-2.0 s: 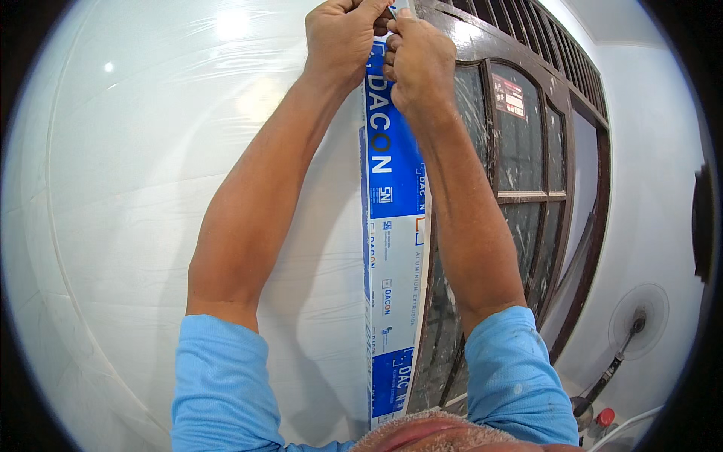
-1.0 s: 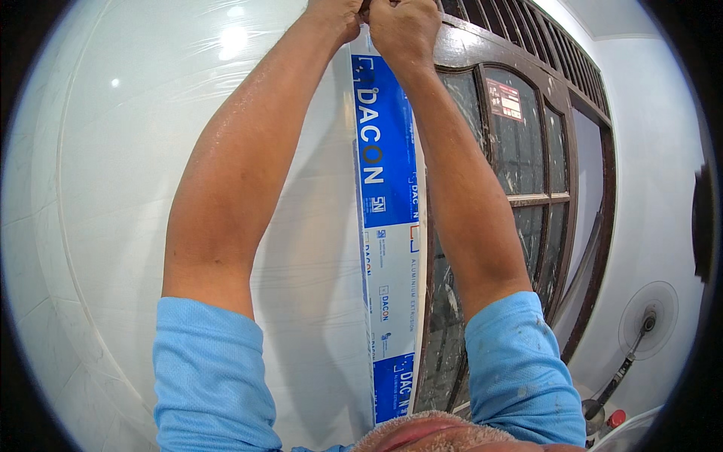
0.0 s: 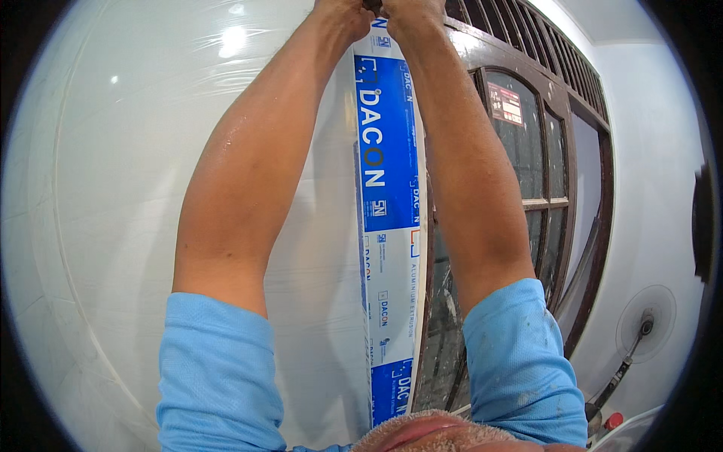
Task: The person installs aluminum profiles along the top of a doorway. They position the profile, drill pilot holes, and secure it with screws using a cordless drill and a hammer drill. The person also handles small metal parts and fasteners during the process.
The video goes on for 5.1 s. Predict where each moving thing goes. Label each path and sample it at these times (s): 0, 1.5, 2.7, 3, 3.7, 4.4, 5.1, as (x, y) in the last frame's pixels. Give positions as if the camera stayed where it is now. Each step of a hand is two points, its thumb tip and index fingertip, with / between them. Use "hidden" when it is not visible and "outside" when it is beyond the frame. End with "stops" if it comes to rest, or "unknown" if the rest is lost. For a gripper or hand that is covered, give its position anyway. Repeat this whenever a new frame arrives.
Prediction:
left hand: outside outside outside outside outside outside (355, 70)/(377, 67)
right hand: outside outside outside outside outside outside (461, 100)/(454, 92)

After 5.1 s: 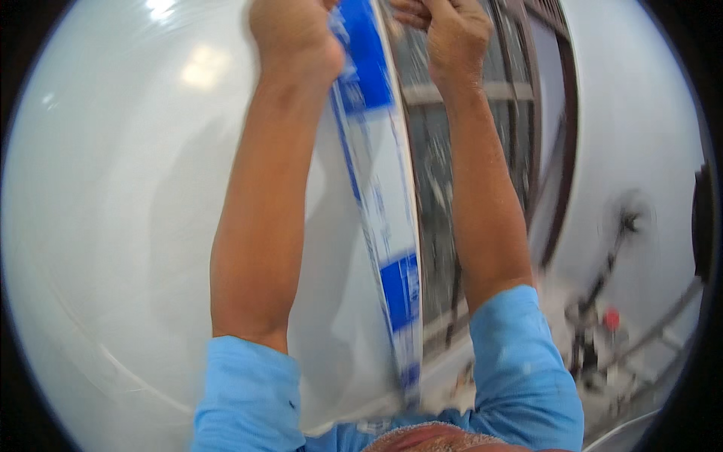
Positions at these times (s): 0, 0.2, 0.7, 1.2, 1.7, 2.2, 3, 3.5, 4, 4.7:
teal cordless drill: hidden (399, 428) (399, 428) (399, 428) (401, 421) (408, 425) (482, 63) outside outside outside
left hand: outside (407, 332)/(429, 312) (343, 443)/(343, 443) outside outside outside outside outside stops
right hand: outside (447, 274)/(445, 269) outside outside (382, 432)/(394, 432) (389, 441)/(398, 447) (473, 80)/(512, 20) outside outside outside

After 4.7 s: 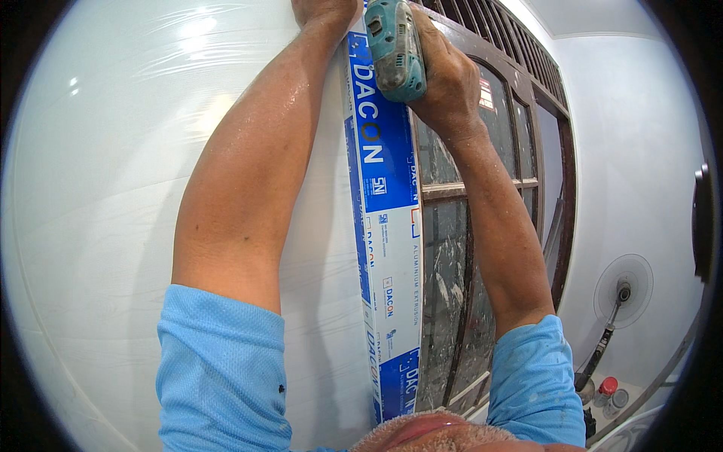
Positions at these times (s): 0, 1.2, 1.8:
teal cordless drill: (394, 49) (374, 26) (373, 24)
left hand: outside (392, 12)/(379, 17) outside/(384, 5)

